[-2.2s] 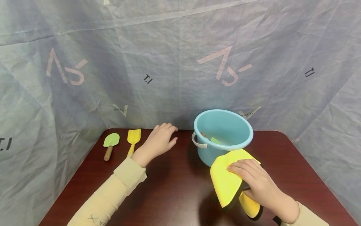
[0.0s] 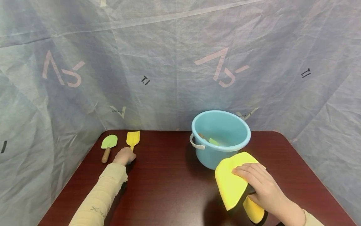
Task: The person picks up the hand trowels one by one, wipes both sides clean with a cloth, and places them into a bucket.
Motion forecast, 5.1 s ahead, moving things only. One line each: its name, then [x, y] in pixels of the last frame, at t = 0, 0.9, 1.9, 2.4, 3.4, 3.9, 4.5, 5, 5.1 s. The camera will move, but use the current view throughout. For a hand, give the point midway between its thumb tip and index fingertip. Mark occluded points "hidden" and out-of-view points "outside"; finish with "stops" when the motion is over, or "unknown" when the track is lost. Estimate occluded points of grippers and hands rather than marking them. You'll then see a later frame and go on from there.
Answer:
yellow plastic trowel: [132, 146] [130, 146] [136, 142] [148, 145] [183, 164] [197, 173] stops
yellow cloth with black trim: [240, 183] [242, 180] [249, 167] [249, 162] [234, 163] [227, 171] [227, 174] stops
left hand: [132, 158] [126, 155] [129, 151] [137, 154] [164, 168] [177, 175] [182, 176] stops
right hand: [244, 177] [248, 174] [257, 162] [255, 156] [231, 157] [217, 170] [215, 176] [216, 179] [216, 179]

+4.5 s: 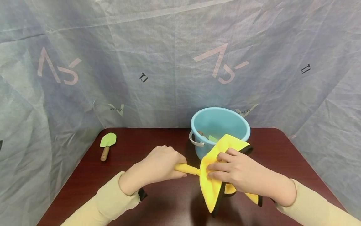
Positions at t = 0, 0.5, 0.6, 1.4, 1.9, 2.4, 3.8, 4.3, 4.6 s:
yellow plastic trowel: [197, 171] [197, 172] [197, 172] [193, 171] [190, 169] [187, 169] [177, 169] [186, 169] [190, 169]
yellow cloth with black trim: [226, 172] [226, 173] [226, 173] [231, 172] [235, 172] [238, 173] [246, 164] [233, 162] [227, 164]
left hand: [181, 175] [181, 175] [181, 175] [178, 173] [175, 172] [172, 172] [163, 172] [171, 171] [175, 171]
right hand: [214, 174] [216, 176] [216, 177] [221, 177] [224, 176] [228, 175] [237, 165] [224, 162] [216, 165]

